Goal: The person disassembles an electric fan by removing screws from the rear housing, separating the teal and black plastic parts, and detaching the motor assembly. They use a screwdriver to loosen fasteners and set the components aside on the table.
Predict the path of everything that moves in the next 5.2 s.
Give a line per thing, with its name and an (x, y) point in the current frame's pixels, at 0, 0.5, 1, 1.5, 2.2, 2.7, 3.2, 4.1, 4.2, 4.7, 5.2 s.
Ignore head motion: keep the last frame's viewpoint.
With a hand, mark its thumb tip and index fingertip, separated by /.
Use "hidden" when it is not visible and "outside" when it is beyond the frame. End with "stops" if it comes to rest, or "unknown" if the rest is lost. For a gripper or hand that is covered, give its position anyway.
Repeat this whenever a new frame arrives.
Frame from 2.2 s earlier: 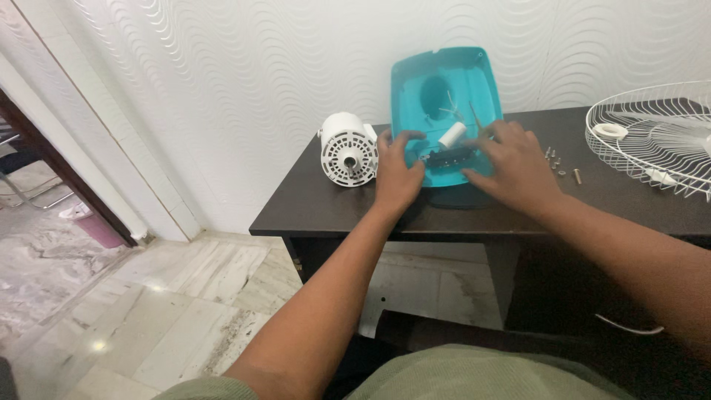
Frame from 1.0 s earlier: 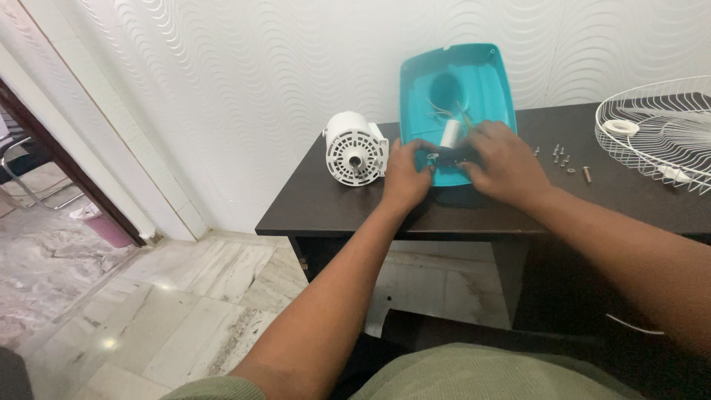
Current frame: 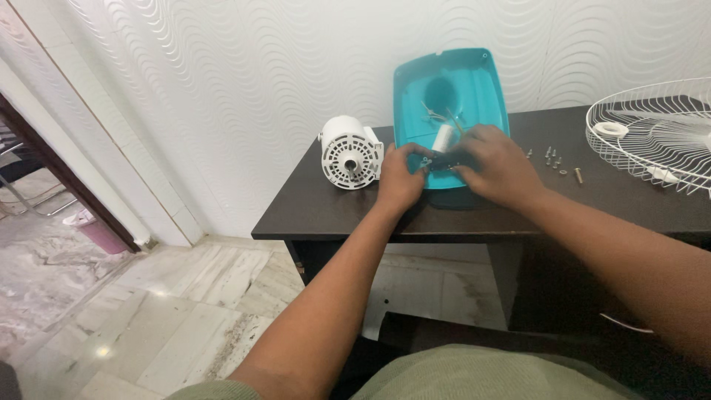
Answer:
black switch assembly: (444, 161) (445, 162) (444, 161) (444, 161) (449, 160) (447, 161) (445, 163) (446, 171) (446, 173) (450, 179) (455, 164)
yellow screwdriver: (461, 129) (463, 130) (465, 127) (464, 127) (492, 122) (466, 128) (462, 133) (469, 156) (471, 160) (475, 162) (464, 129)
left hand: (425, 169)/(428, 156) (426, 169)/(426, 154) (424, 170)/(426, 155) (427, 173)/(425, 156) (427, 173)/(423, 156) (422, 161)/(421, 154) (423, 163)/(422, 155) (417, 167)/(422, 153) (416, 164)/(423, 153) (429, 157)/(423, 152) (445, 163)/(425, 151)
right hand: (456, 172)/(455, 154) (457, 171)/(455, 156) (459, 170)/(457, 151) (459, 171)/(454, 152) (477, 166)/(483, 151) (469, 171)/(458, 152) (456, 180)/(452, 155) (455, 188)/(455, 162) (457, 192)/(452, 169) (458, 194)/(461, 170) (458, 180)/(463, 156)

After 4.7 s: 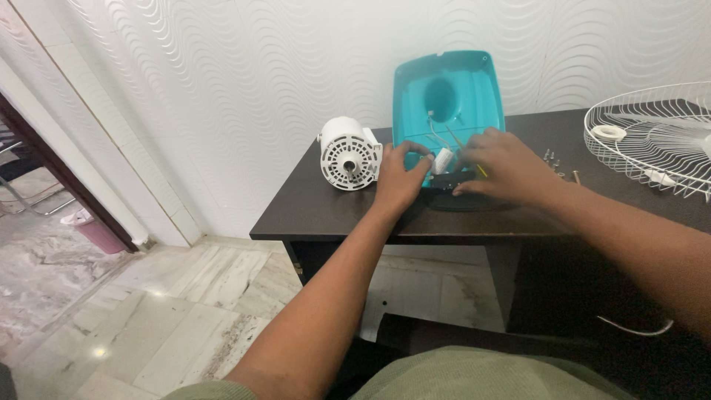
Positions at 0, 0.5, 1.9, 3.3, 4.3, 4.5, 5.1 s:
teal plastic fan base: (448, 117) (448, 116) (449, 115) (452, 117) (454, 120) (463, 117) (451, 121)
black switch assembly: (450, 181) (456, 166) (450, 158) (451, 159) (455, 166) stops
yellow screwdriver: (475, 164) (465, 132) (475, 123) (492, 121) (516, 127) (592, 106) (579, 107)
left hand: (429, 160)/(424, 154) (445, 166)/(425, 153) (446, 165)/(424, 145) (445, 172)/(425, 144) (426, 154)/(375, 120) (424, 149)/(381, 123) (402, 155)/(389, 102)
right hand: (459, 197)/(461, 173) (458, 183)/(464, 159) (466, 164)/(464, 149) (477, 158)/(480, 145) (497, 154)/(505, 151) (563, 112)/(562, 105) (570, 139)/(567, 130)

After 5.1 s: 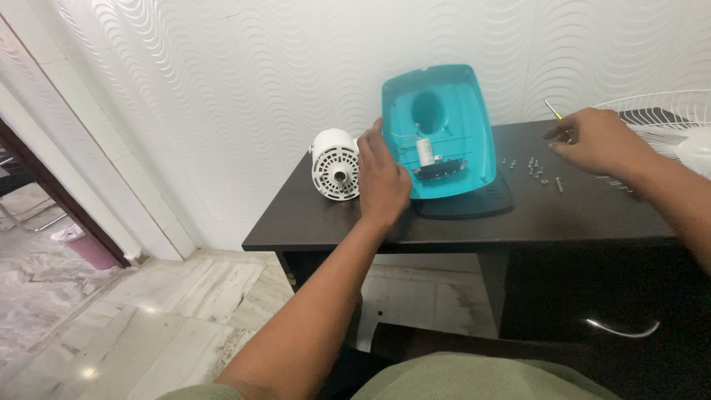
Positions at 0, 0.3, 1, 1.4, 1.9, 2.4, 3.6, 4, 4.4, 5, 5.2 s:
yellow screwdriver: (560, 118) (550, 153) (592, 153) (594, 167) (591, 169) stops
left hand: (392, 164)/(379, 113) (485, 187)/(492, 164) (534, 177)/(527, 162) (535, 181)/(525, 168) (538, 182)/(529, 164) (540, 181)/(533, 162) (520, 162)/(495, 128) (523, 163)/(512, 154) (512, 141)/(513, 114) (516, 150)/(520, 148) (518, 152)/(522, 152)
right hand: (553, 148)/(550, 139) (552, 185)/(550, 179) (581, 188)/(575, 172) (577, 195)/(575, 182) (573, 196)/(571, 183) stops

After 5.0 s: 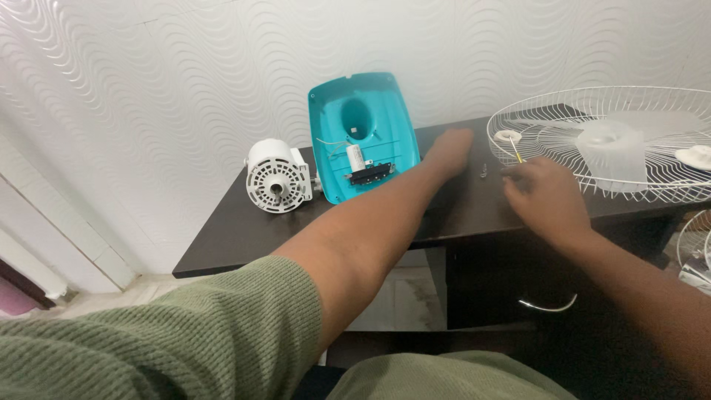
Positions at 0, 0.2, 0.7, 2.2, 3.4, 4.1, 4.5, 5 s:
yellow screwdriver: (519, 158) (518, 158) (514, 155) (324, 162) (327, 166) (339, 161) (407, 159) (456, 148)
left hand: (460, 147)/(464, 146) (462, 149)/(466, 148) (473, 165)/(473, 147) (330, 182)/(321, 166) (331, 187)/(324, 170) (345, 179)/(335, 168) (400, 188)/(382, 160) (360, 176)/(323, 140)
right hand: (506, 183)/(506, 174) (504, 183)/(503, 173) (501, 180)/(499, 169) (460, 165)/(449, 148) (466, 158)/(457, 160) (433, 132)/(428, 117) (393, 160)/(396, 180) (442, 161)/(440, 154)

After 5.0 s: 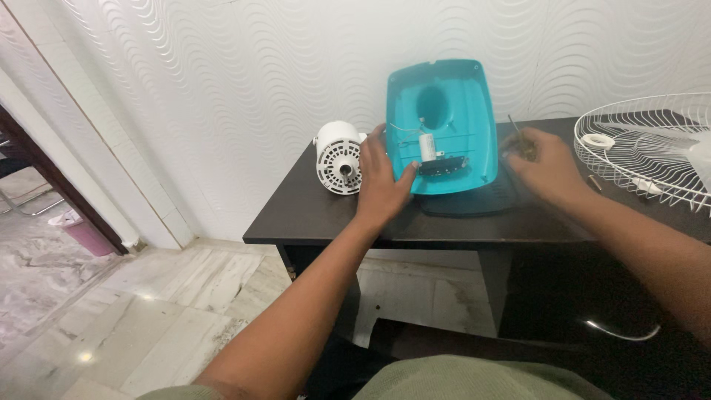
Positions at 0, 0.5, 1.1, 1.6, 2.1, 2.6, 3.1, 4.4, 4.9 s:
teal plastic fan base: (441, 127) (445, 125) (455, 124) (457, 126) (465, 124) (471, 125) (457, 128) (429, 103) (435, 106)
black plastic cover plate: (470, 201) (470, 201) (470, 201) (470, 201) (470, 201) (470, 201) (493, 203) (602, 116) (682, 126)
yellow screwdriver: (524, 143) (523, 155) (532, 149) (533, 150) (538, 150) (563, 147) (550, 168) (691, 85) hidden
left hand: (416, 165)/(383, 124) (432, 178)/(402, 120) (436, 187)/(413, 116) (437, 186)/(418, 118) (451, 182)/(428, 111) (439, 161)/(391, 114) (411, 155)/(403, 137) (389, 144)/(378, 126) (393, 145)/(381, 126)
right hand: (507, 155)/(505, 148) (504, 166)/(507, 159) (512, 160)/(522, 154) (512, 161)/(525, 146) (517, 166)/(533, 147) (540, 153)/(549, 144) (536, 190)/(560, 189) (657, 103)/(664, 115) (699, 94)/(710, 106)

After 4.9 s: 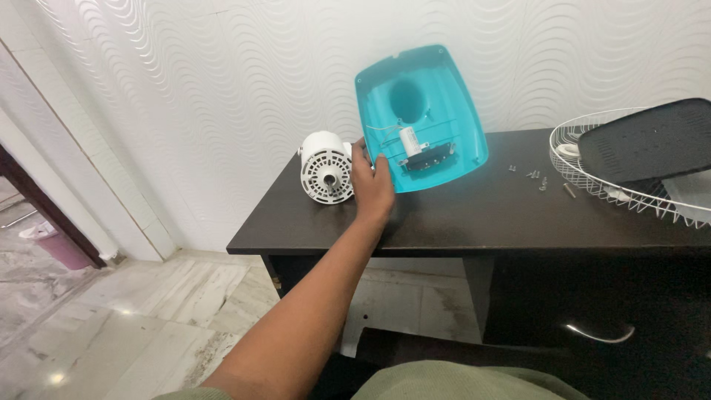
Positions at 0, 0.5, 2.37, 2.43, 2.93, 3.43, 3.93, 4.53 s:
teal plastic fan base: (421, 119) (426, 120) hidden hidden hidden (614, 117) stops
black plastic cover plate: (650, 142) hidden (644, 191) stops
yellow screwdriver: hidden hidden hidden hidden hidden hidden (444, 179) (462, 166)
white fan motor: (328, 168) (328, 168) (328, 168) (328, 168) (328, 168) (332, 173) (348, 168) (395, 165)
left hand: (380, 155)/(369, 137) (383, 155)/(372, 137) (413, 137)/(404, 115) (411, 136)/(401, 114) (347, 122)/(342, 102) (312, 155)/(296, 146) (350, 157)/(328, 143) (391, 154)/(377, 138)

